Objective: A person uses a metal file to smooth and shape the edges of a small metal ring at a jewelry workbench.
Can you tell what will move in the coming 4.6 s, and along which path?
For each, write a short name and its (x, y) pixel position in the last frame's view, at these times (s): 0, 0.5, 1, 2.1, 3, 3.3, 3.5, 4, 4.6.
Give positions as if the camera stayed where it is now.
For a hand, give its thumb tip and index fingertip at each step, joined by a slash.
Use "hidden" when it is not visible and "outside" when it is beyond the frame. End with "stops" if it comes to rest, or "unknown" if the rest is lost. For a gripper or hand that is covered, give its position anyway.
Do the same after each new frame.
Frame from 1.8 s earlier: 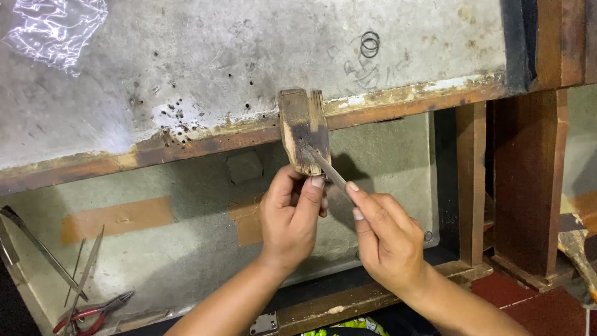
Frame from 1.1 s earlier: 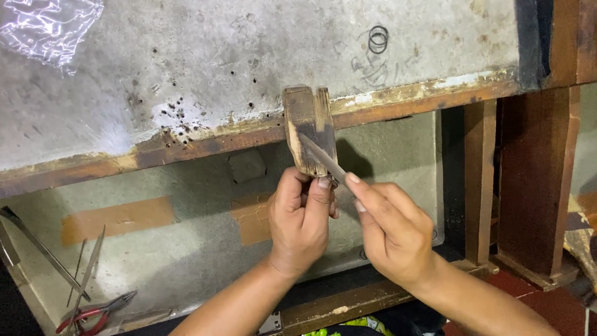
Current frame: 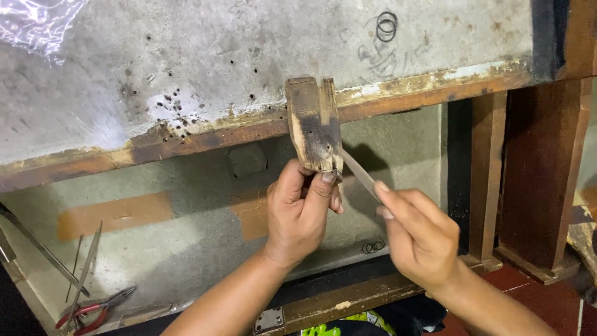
flat metal hand file: (365, 178) (348, 166) (361, 166) (330, 153) (312, 154) (345, 171) (345, 163) (363, 169) (355, 166)
right hand: (391, 208)/(384, 190) (381, 196)/(375, 182) (390, 198)/(387, 172) (348, 183)/(346, 176) (356, 176)/(349, 164) (379, 194)/(373, 185) (377, 186)/(372, 177) (394, 193)/(389, 186) (387, 190)/(381, 181)

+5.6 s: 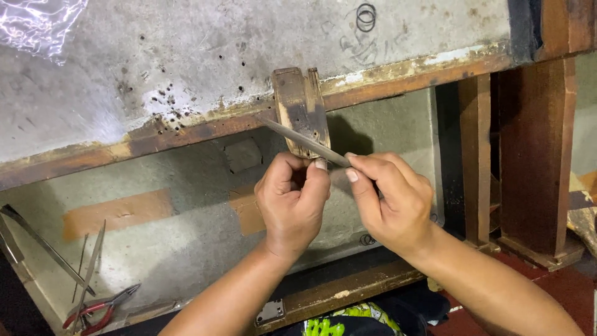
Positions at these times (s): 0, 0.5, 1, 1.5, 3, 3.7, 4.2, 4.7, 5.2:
flat metal hand file: (315, 147) (324, 151) (346, 152) (342, 160) (358, 156) (352, 209) (348, 198) (380, 182) (474, 76)
small dark metal ring: (327, 163) (327, 164) (329, 162) (330, 163) (349, 202) (351, 227) (346, 219) (356, 215) (368, 212)
left hand: (315, 162)/(315, 176) (316, 162)/(316, 177) (318, 162)/(320, 173) (319, 160)/(327, 171) (332, 192)/(341, 186) (344, 225)/(339, 209) (339, 217)/(343, 215) (342, 210)/(341, 206) (363, 211)/(361, 211)
right hand: (353, 167)/(348, 158) (363, 174)/(356, 165) (380, 176)/(374, 167) (378, 189)/(360, 183) (354, 201)/(357, 180) (349, 212)/(348, 203) (340, 204)/(344, 202) (361, 187)/(358, 177) (442, 129)/(432, 120)

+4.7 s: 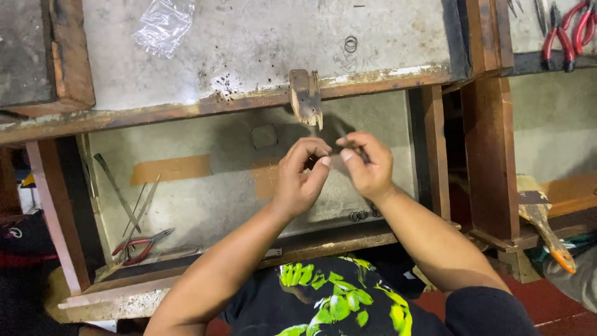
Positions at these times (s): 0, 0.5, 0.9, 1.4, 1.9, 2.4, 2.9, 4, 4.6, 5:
flat metal hand file: (354, 147) (414, 79) (427, 69) (423, 68) (422, 68) (420, 68) (422, 65) (376, 92) (338, 136) (332, 138)
small dark metal ring: (333, 157) (344, 166) (341, 163) (348, 186) (354, 191) (353, 191) (345, 214) stops
small dark metal ring: (351, 42) (351, 42) (351, 42) (351, 42) (351, 42) (351, 42) (351, 42) (346, 125) (334, 148) (329, 148)
left hand: (326, 155)/(325, 155) (343, 167)/(342, 168) (340, 164)/(341, 170) (347, 185)/(351, 183) (354, 190)/(354, 186) (353, 190)/(353, 186) (359, 168)/(361, 160) (349, 128)/(345, 126) (331, 148)/(333, 143) (322, 146)/(325, 143)
right hand: (342, 149)/(340, 143) (397, 114)/(391, 108) (408, 108)/(403, 101) (404, 107)/(400, 100) (404, 105)/(399, 99) (401, 105)/(398, 100) (404, 104)/(399, 99) (371, 122)/(366, 117) (336, 148)/(335, 146) (330, 154)/(332, 149)

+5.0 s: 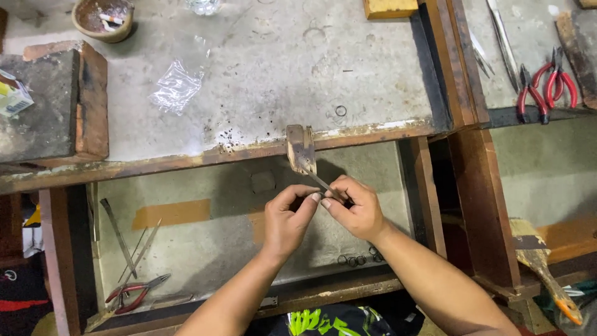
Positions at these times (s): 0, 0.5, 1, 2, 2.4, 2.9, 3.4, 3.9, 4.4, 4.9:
flat metal hand file: (326, 186) (329, 181) (327, 174) (336, 195) (339, 190) (332, 181) (328, 160) (314, 165) (336, 180) (331, 189)
small dark metal ring: (322, 195) (323, 196) (324, 197) (328, 206) (331, 202) (327, 198) (314, 181) stops
left hand: (315, 194)/(318, 191) (318, 195)/(321, 193) (320, 198)/(322, 195) (322, 205)/(323, 202) (325, 202)/(327, 195) (323, 196)/(324, 192) (308, 182)/(314, 189) (311, 177)/(310, 187) (313, 183)/(316, 191) (316, 183)/(321, 191)
right hand: (323, 200)/(326, 196) (323, 199)/(327, 197) (324, 198)/(328, 198) (329, 206)/(336, 208) (334, 199)/(340, 201) (329, 197)/(333, 193) (335, 178)/(333, 174) (330, 184)/(328, 178) (350, 211)/(347, 192) (349, 218)/(342, 203)

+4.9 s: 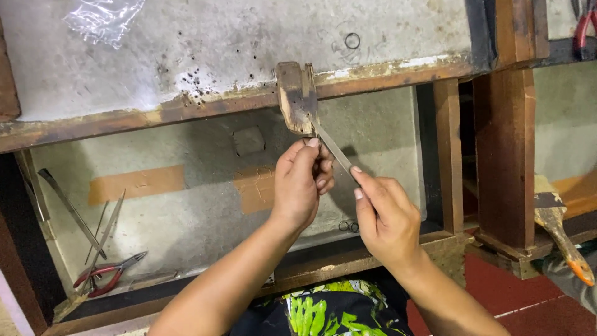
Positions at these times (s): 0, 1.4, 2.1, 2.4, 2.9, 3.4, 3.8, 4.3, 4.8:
flat metal hand file: (337, 153) (355, 166) (343, 168) (343, 167) (349, 165) (341, 163) (344, 165) (325, 140) (312, 124)
right hand: (360, 188)/(352, 171) (367, 194)/(366, 179) (366, 200)/(356, 186) (367, 199)/(356, 183) (368, 196)/(359, 178) (366, 200)/(356, 180) (371, 203)/(359, 184) (361, 176)/(345, 155) (349, 167)/(332, 147)

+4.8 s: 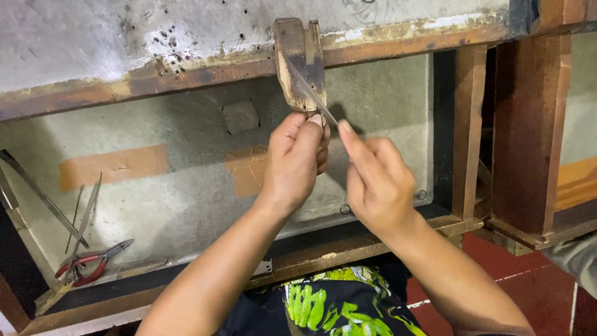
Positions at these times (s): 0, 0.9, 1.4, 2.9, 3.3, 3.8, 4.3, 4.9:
flat metal hand file: (317, 101) (323, 110) (320, 103) (321, 100) (322, 104) (320, 102) (339, 116) (337, 132)
right hand: (359, 151)/(341, 129) (359, 162)/(345, 140) (358, 157)/(344, 135) (357, 157)/(343, 130) (358, 163)/(345, 137) (356, 160)/(342, 134) (363, 170)/(355, 134) (360, 179)/(351, 149)

